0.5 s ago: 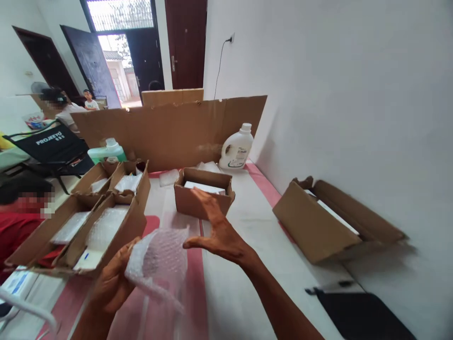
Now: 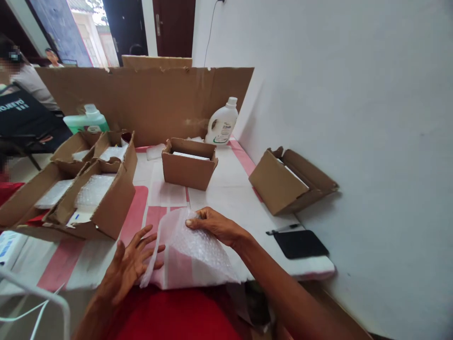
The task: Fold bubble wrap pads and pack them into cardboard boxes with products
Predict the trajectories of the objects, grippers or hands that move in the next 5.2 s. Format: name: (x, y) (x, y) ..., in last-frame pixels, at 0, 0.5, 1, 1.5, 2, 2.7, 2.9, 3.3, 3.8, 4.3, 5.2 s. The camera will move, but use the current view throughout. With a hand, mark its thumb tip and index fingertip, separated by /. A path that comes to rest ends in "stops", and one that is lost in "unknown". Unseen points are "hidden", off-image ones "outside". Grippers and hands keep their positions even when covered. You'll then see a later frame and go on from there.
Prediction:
clear bubble wrap sheet: (190, 249) (184, 247) (192, 256) (191, 257) (182, 237) (189, 238) (185, 249) (186, 251) (184, 237) (183, 235) (187, 231)
left hand: (126, 240)/(151, 228) (136, 237)/(133, 238) (176, 253)/(187, 240) (168, 263)/(180, 257) (192, 269)/(195, 267) (162, 255)/(157, 225) (148, 283)/(155, 251) (135, 263)/(143, 255) (147, 238)/(145, 236) (146, 237)/(135, 238) (164, 236)/(156, 243)
right hand: (185, 227)/(194, 233) (193, 256)/(212, 248) (186, 281)/(203, 264) (192, 230)/(205, 244) (194, 200)/(198, 201) (217, 240)/(224, 214) (227, 292)/(222, 243) (237, 261)/(229, 249) (235, 245)/(233, 249) (234, 245)/(235, 246) (167, 265)/(167, 251)

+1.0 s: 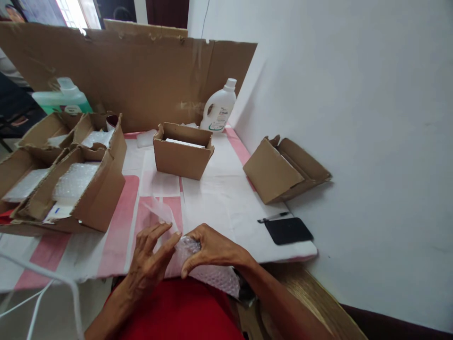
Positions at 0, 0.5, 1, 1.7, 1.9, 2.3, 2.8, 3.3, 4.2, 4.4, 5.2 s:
clear bubble wrap sheet: (185, 250) (185, 251) (175, 228) (184, 228) (179, 239) (180, 243) (179, 227) (177, 226) (183, 223) (197, 222) (201, 222)
left hand: (169, 247)/(180, 234) (160, 256)/(173, 250) (186, 260)/(188, 258) (155, 246)/(148, 217) (140, 274)/(146, 243) (126, 256)/(135, 248) (138, 230)/(136, 228) (137, 229)/(126, 230) (156, 229)/(147, 236) (183, 223)/(171, 231) (180, 226)/(174, 230)
right hand: (180, 278)/(197, 257) (185, 224)/(199, 237) (188, 190)/(192, 191) (210, 229)/(217, 204) (219, 279)/(215, 233) (230, 249)/(222, 238) (228, 234)/(226, 238) (228, 234)/(228, 235) (160, 256)/(159, 242) (163, 258)/(162, 250) (184, 245)/(181, 231)

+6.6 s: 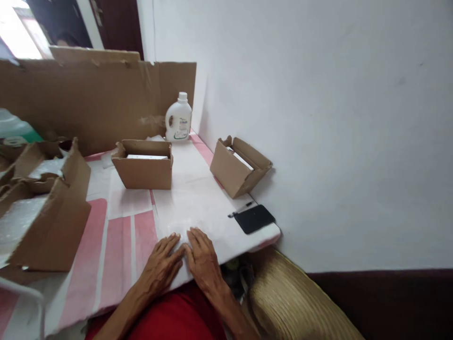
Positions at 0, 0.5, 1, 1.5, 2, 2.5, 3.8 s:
small cardboard box with white product: (144, 165) (144, 165) (144, 165) (144, 165) (145, 164) (145, 171) (95, 158)
clear bubble wrap sheet: (183, 238) (190, 237) (168, 201) (145, 158) (85, 153) stops
left hand: (178, 263)/(187, 248) (178, 241)/(178, 228) (141, 197)/(139, 180) (104, 161)/(107, 162) (110, 164)/(128, 164) (129, 198)/(119, 184) (139, 178)/(124, 176)
right hand: (193, 246)/(186, 236) (199, 236)/(198, 233) (171, 194)/(169, 193) (146, 156)/(151, 153) (183, 159)/(174, 163) (171, 167)/(172, 164) (192, 143)/(195, 137)

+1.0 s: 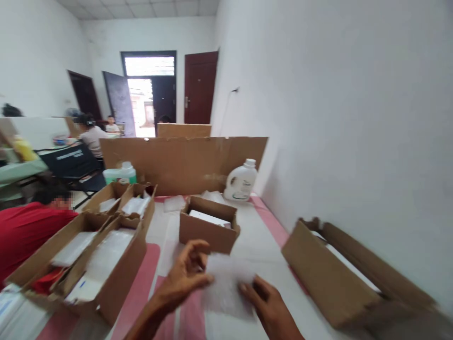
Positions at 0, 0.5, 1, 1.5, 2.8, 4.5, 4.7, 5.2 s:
small cardboard box with white product: (209, 226) (209, 226) (209, 225) (208, 234) (167, 203) (158, 206) stops
long cardboard box with white phone carton: (347, 279) (347, 279) (347, 279) (347, 279) (347, 279) (239, 272) (241, 280) (240, 275)
clear bubble wrap sheet: (228, 285) (205, 213) (159, 196) stops
clear bubble wrap sheet: (174, 203) (174, 203) (174, 203) (174, 203) (174, 203) (193, 204) (184, 202) (174, 256)
left hand: (213, 280)/(208, 249) (179, 216)/(178, 214) (178, 215)/(189, 216) (184, 257)/(178, 236) (196, 235)/(182, 226) (194, 194)/(193, 194) (196, 210)/(192, 206) (157, 269)/(157, 273)
right hand: (242, 286)/(234, 277) (210, 216)/(217, 215) (254, 237)/(239, 233) (237, 240)/(235, 233) (264, 217)/(268, 210) (237, 281)/(246, 300) (236, 293)/(245, 309) (248, 296)/(241, 302)

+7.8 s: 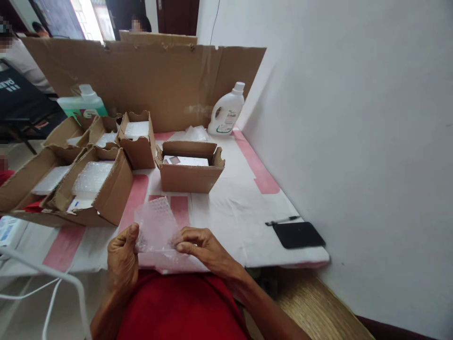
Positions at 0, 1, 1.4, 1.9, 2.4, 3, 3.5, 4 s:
clear bubble wrap sheet: (159, 236) (191, 225) (193, 225) (187, 245) (188, 233) (185, 232) (185, 230) (196, 227)
left hand: (138, 225)/(141, 233) (152, 230)/(151, 221) (169, 237)/(168, 216) (141, 270)/(155, 249) (143, 243)/(141, 244) (145, 237)/(134, 229) (146, 238)/(134, 242) (174, 232)/(167, 234)
right hand: (176, 248)/(173, 249) (183, 194)/(182, 192) (161, 238)/(169, 211) (235, 269)/(225, 241) (237, 239)/(238, 241) (236, 231)/(240, 235) (170, 260)/(171, 246) (175, 259)/(173, 246)

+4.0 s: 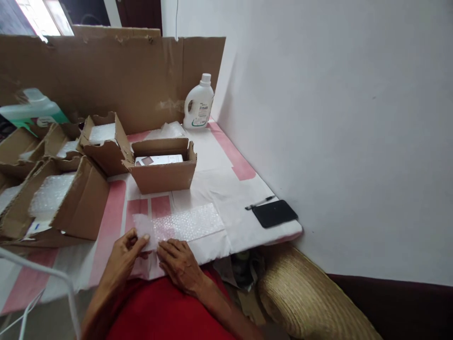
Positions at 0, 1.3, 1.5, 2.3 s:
clear bubble wrap sheet: (177, 227) (188, 225) (196, 220) (201, 224)
left hand: (151, 237)/(147, 240) (166, 239)/(153, 231) (187, 236)/(177, 227) (196, 246)/(205, 230)
right hand: (160, 263)/(155, 251) (174, 254)/(179, 237) (185, 241)/(181, 242) (221, 233)/(218, 235)

